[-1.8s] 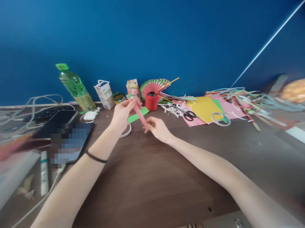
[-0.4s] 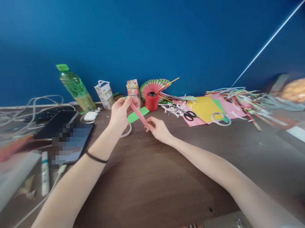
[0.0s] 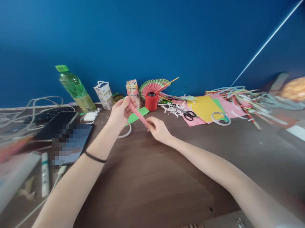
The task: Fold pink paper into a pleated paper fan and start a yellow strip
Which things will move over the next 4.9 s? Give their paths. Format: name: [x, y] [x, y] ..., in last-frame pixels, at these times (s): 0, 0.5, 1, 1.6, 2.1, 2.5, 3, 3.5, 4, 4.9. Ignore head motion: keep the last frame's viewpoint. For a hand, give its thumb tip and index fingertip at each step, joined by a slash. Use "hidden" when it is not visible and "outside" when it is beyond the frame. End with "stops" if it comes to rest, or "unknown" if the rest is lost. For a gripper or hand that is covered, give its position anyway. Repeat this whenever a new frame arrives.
pleated pink paper with green edges: [139, 114] [142, 113] [145, 111] [147, 108] [143, 117] [146, 119] [147, 122] stops
left hand: [129, 96]/[132, 99] [138, 105]/[137, 107] [145, 112]/[143, 112] [147, 112]/[147, 111] [142, 116]/[139, 114] [146, 121]/[142, 116] [139, 118]/[136, 109] [138, 118]/[138, 111] stops
right hand: [146, 124]/[144, 125] [146, 124]/[145, 125] [147, 123]/[146, 124] [148, 122]/[148, 120] [151, 118]/[150, 123] [154, 118]/[152, 119] [160, 101]/[159, 103] [157, 97]/[158, 101] [163, 90]/[163, 93] [152, 104]/[155, 106]

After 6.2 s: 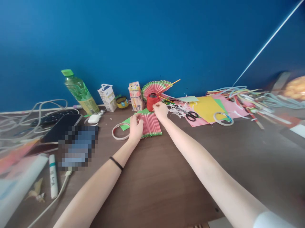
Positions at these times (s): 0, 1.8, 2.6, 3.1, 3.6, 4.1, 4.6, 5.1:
spool of red thread: [152, 103] [145, 111] [140, 111] [139, 112] [141, 112] [141, 112] [143, 112] [145, 114]
left hand: [140, 120]/[142, 115] [148, 120]/[133, 106] [133, 112]/[139, 109] [133, 112]/[140, 108] [136, 112]/[141, 109] [136, 112]/[141, 110] [145, 115]/[142, 111] [151, 117]/[144, 112]
right hand: [154, 105]/[153, 107] [153, 117]/[150, 110] [150, 111]/[151, 112] [161, 100]/[161, 103] [151, 109]/[153, 111] [152, 109]/[155, 112] [150, 111]/[148, 107] [150, 109]/[152, 110]

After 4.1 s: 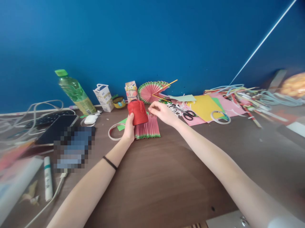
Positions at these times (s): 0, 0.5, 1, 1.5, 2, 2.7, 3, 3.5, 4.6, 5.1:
left hand: [132, 112]/[138, 110] [141, 115]/[139, 111] [147, 117]/[141, 112] [146, 116]/[141, 112] [148, 118]/[139, 112] [143, 115]/[138, 114] [141, 114]/[140, 114] [132, 112]/[140, 112] [141, 116]/[139, 110] [142, 117]/[141, 111]
right hand: [148, 109]/[151, 112] [146, 111]/[144, 107] [146, 109]/[148, 110] [147, 107]/[151, 106] [144, 113]/[149, 114] [148, 104]/[153, 106] [147, 105]/[151, 108] [148, 119]/[145, 120] [150, 104]/[153, 107] [147, 112]/[149, 111]

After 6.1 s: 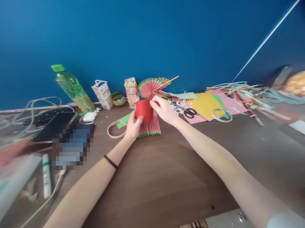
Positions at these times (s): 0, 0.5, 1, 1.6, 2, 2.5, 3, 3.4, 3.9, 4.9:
spool of red thread: [144, 111] [145, 112] [141, 110] [136, 109] [125, 101] [116, 94] [110, 93] [109, 93] [106, 95] [107, 96]
left hand: [143, 115]/[142, 109] [142, 116]/[143, 110] [135, 113]/[140, 111] [128, 111]/[133, 111] [114, 105]/[121, 104] [102, 97]/[119, 95] [104, 95]/[121, 92] [102, 95]/[120, 91] [107, 98]/[120, 94] [106, 98]/[120, 95]
right hand: [150, 102]/[154, 108] [158, 92]/[160, 98] [168, 86]/[167, 90] [174, 85]/[175, 88] [170, 91]/[172, 87] [170, 93]/[171, 91] [174, 93]/[174, 90] [168, 93]/[168, 94] [163, 103]/[166, 106] [166, 99]/[169, 102]

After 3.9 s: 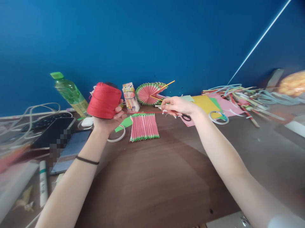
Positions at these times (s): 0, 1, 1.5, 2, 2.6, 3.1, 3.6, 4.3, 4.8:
spool of red thread: [104, 101] [105, 102] [107, 103] [110, 102] [127, 103] [140, 108] [140, 107] [128, 101] [144, 95]
left hand: [105, 103]/[118, 99] [104, 103]/[118, 101] [104, 102]/[118, 101] [102, 101]/[118, 101] [123, 105]/[127, 102] [143, 113]/[139, 106] [141, 114]/[140, 106] [132, 108]/[129, 102] [151, 103]/[139, 92]
right hand: [160, 107]/[163, 110] [162, 103]/[165, 106] [165, 95]/[168, 99] [163, 100]/[166, 103] [170, 97]/[169, 97] [145, 112]/[147, 110] [155, 95]/[159, 97] [195, 66]/[195, 73] [202, 64]/[202, 71]

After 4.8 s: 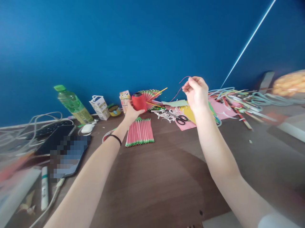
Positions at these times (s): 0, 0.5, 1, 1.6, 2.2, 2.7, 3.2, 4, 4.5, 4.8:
spool of red thread: [139, 102] [143, 107] [142, 109] stops
black-handled scissors: [179, 118] [179, 118] [179, 118] [179, 118] [179, 119] [180, 115] [160, 118] [154, 120] stops
left hand: [146, 110]/[135, 100] [149, 115]/[139, 106] [144, 118]/[139, 109] [150, 123]/[152, 124] [145, 124]/[149, 124] [140, 122]/[144, 123] [140, 123]/[144, 126] [144, 127]/[148, 130] [144, 130]/[149, 132] [144, 131]/[150, 133]
right hand: [188, 75]/[189, 81] [186, 76]/[187, 81] [182, 77]/[184, 82] [154, 124]/[151, 124] [183, 121]/[180, 115] [184, 119]/[180, 117] [157, 119]/[159, 124] [150, 119]/[153, 124] stops

